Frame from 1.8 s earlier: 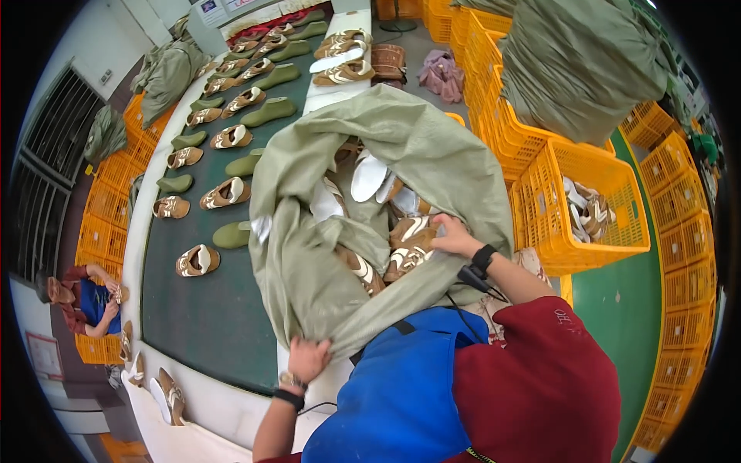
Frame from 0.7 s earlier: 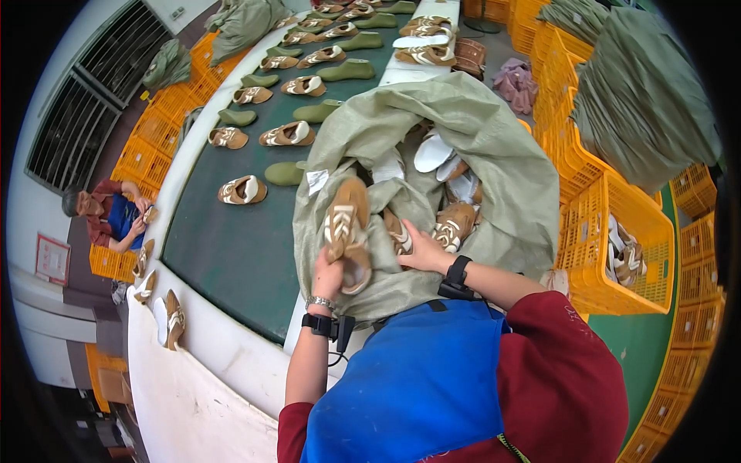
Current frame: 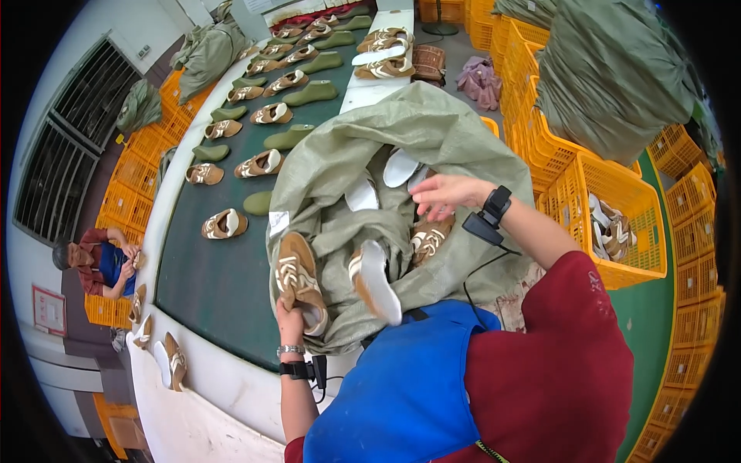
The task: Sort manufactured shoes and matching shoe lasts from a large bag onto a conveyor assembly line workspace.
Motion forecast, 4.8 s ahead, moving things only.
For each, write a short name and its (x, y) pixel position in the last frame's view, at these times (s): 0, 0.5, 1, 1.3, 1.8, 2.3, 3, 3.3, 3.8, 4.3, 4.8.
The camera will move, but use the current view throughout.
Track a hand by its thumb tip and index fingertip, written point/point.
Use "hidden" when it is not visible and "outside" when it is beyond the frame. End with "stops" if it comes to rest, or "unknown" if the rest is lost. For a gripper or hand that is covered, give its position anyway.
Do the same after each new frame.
brown and white sneaker: (299, 281) (285, 284) (259, 281) (271, 273) hidden hidden (179, 390) (177, 385) (160, 365) hidden hidden
brown and white sneaker: (374, 281) (362, 290) (328, 219) (309, 264) hidden hidden (200, 409) (189, 397) (168, 375) hidden hidden
brown and white sneaker: (401, 167) (401, 167) (401, 167) (401, 167) (392, 172) (380, 191) (209, 373) (202, 367) (187, 368) stops
brown and white sneaker: hidden hidden hidden hidden hidden hidden hidden hidden (451, 222) (443, 226) (362, 245)
left hand: (297, 308)/(291, 293) (289, 303)/(291, 291) (275, 287)/(283, 271) (285, 291)/(290, 277) unknown
right hand: (419, 209)/(410, 199) (397, 305)/(362, 299) (339, 202)/(337, 218) (342, 200)/(346, 213) (405, 159)/(410, 152) (387, 111)/(369, 127) (285, 265)/(283, 264) (351, 197)/(352, 199) (442, 228)/(450, 210) (465, 201)/(472, 194) (421, 237)/(414, 213)

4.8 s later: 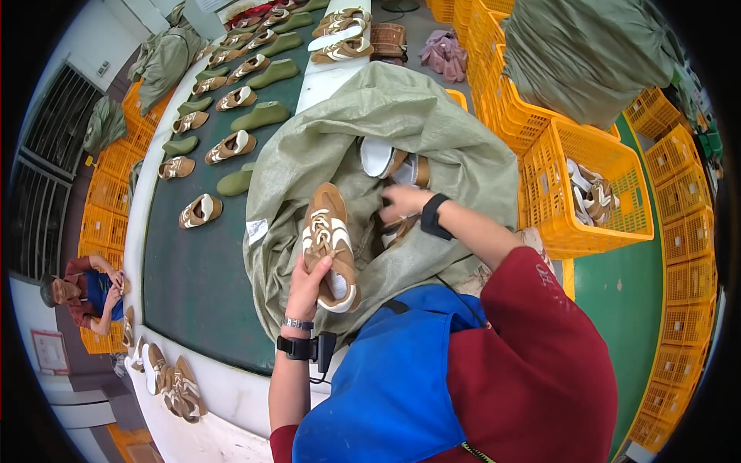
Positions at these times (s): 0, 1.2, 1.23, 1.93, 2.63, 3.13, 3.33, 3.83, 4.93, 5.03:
brown and white sneaker: (329, 245) (282, 302) (286, 308) (306, 306) (271, 302) (242, 376) (255, 373) (205, 403) hidden hidden
brown and white sneaker: (399, 228) (303, 304) (303, 304) (316, 298) (296, 299) (265, 359) (272, 366) (212, 394) hidden hidden
brown and white sneaker: hidden (310, 289) (318, 293) (331, 248) (311, 270) (252, 345) (281, 371) (226, 388) hidden hidden
left hand: (329, 260)/(324, 247) (265, 317)/(279, 297) (272, 321)/(285, 303) (320, 315)/(286, 292) (293, 327)/(270, 320) (269, 388)/(263, 375) (256, 391)/(249, 381) (214, 405)/(208, 400) (361, 282)/(357, 253) (361, 282)/(355, 257)
right hand: (392, 226)/(382, 201) (358, 329)/(327, 306) (363, 335)/(332, 308) (379, 249)/(356, 240) (366, 302)/(340, 307) (329, 362)/(315, 376) (332, 383)/(319, 402) (300, 321)/(288, 324) (491, 177)/(493, 179) (517, 174)/(519, 171)

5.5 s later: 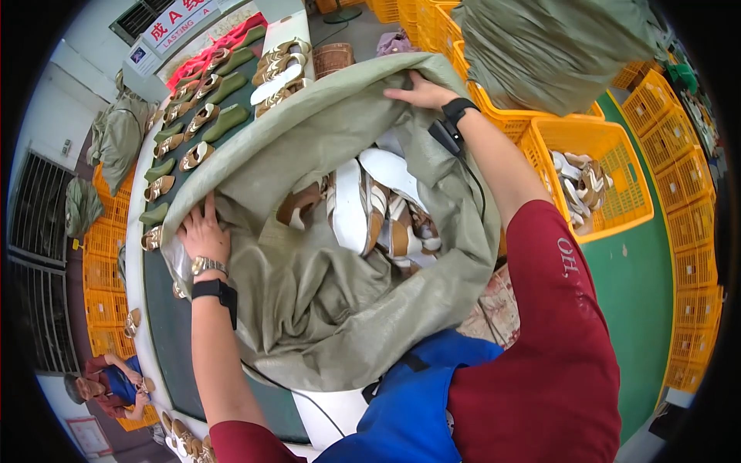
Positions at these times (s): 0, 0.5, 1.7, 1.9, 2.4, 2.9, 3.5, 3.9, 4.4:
large green woven sack: (336, 226) (370, 237) (366, 253) stops
brown and white sneaker: hidden hidden (332, 227) (314, 288) (288, 328) (258, 438) (318, 443) (310, 439) outside
brown and white sneaker: hidden hidden (365, 243) (365, 241) (305, 286) (307, 382) (260, 415) (318, 416) (284, 461)
left hand: (226, 234)/(207, 187) (288, 184)/(291, 187) (341, 262)/(309, 245) (327, 316)/(305, 300) (307, 343)/(289, 324) (254, 448)/(252, 435) (365, 444)/(351, 445) (348, 429)/(347, 434) outside
right hand: (387, 99)/(407, 70) (366, 141)/(384, 147) (369, 239)/(384, 200) (373, 238)/(386, 199) (303, 302)/(290, 282) (345, 423)/(341, 420) (316, 439)/(307, 447) (370, 435)/(369, 440) (345, 247)/(339, 241)

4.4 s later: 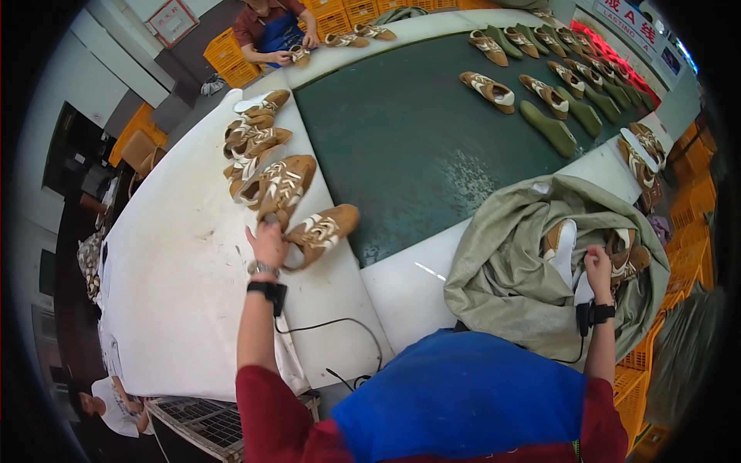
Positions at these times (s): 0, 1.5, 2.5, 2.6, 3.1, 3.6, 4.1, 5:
brown and white sneaker: (318, 235) (298, 214) stops
brown and white sneaker: (560, 249) (454, 261) (461, 257) (455, 257) (487, 241) (466, 214) (394, 196) (364, 291)
brown and white sneaker: hidden (566, 278) (562, 262) (557, 267) (550, 278) (574, 245) (544, 212) (377, 276)
left hand: (283, 242)/(279, 231) (471, 267)/(464, 251) (453, 270)/(462, 268) (447, 273)/(455, 271) (473, 305)/(482, 296) (478, 288)/(484, 272) (350, 285)/(373, 231) (374, 323)/(369, 332)
right hand: (588, 256)/(589, 250) (571, 275)/(580, 284) (566, 264)/(579, 247) (557, 268)/(572, 250) (539, 313)/(559, 286) (535, 296)/(544, 281) (527, 276)/(536, 259) (392, 353)/(380, 349)

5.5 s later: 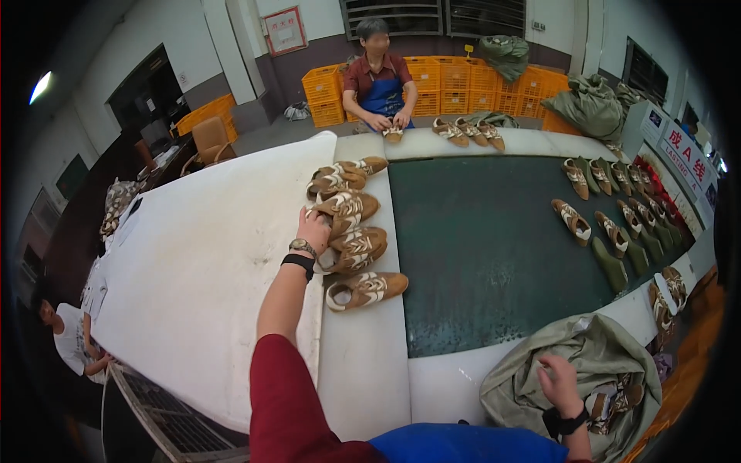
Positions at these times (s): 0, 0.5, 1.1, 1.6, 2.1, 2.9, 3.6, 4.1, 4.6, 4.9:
large green woven sack: (573, 388) (567, 397) (570, 400) (577, 405) (575, 402) (571, 410) stops
brown and white sneaker: hidden hidden hidden hidden (599, 409) (583, 410) (566, 437) (577, 408) (576, 405) (586, 403)
brown and white sneaker: hidden hidden hidden hidden (586, 440) (575, 435) (557, 456) (565, 431) (562, 419) (570, 415)
left hand: (328, 244)/(324, 238) (420, 274)/(432, 259) (531, 403)/(543, 391) (564, 399)/(577, 384) (595, 398)/(615, 384) (576, 408)/(577, 394) (558, 420)/(546, 434) (555, 414)/(549, 426) (548, 401)/(542, 413) (549, 402)/(541, 413)
right hand: (542, 373)/(544, 362) (533, 420)/(539, 416) (568, 455)/(561, 455) (610, 454)/(607, 454) (586, 454)/(579, 461) (591, 438)/(578, 446) (580, 444)/(557, 450) (581, 433)/(572, 429) (577, 425)/(561, 423) (588, 422)/(571, 418)

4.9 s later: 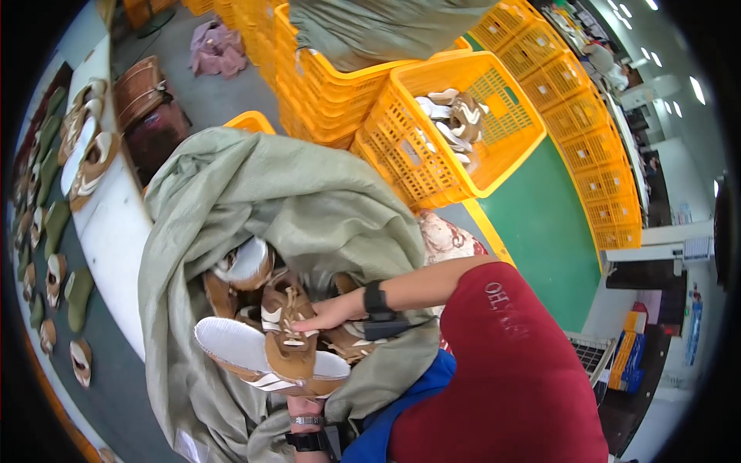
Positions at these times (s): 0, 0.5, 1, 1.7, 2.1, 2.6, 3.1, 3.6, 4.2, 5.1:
brown and white sneaker: (269, 357) outside outside outside outside outside outside stops
brown and white sneaker: (288, 326) (339, 425) outside outside outside outside outside outside outside outside
left hand: (287, 373)/(301, 360) (302, 456)/(298, 438) outside outside outside outside outside outside outside outside
right hand: (295, 330)/(293, 326) outside outside outside outside outside outside outside outside outside

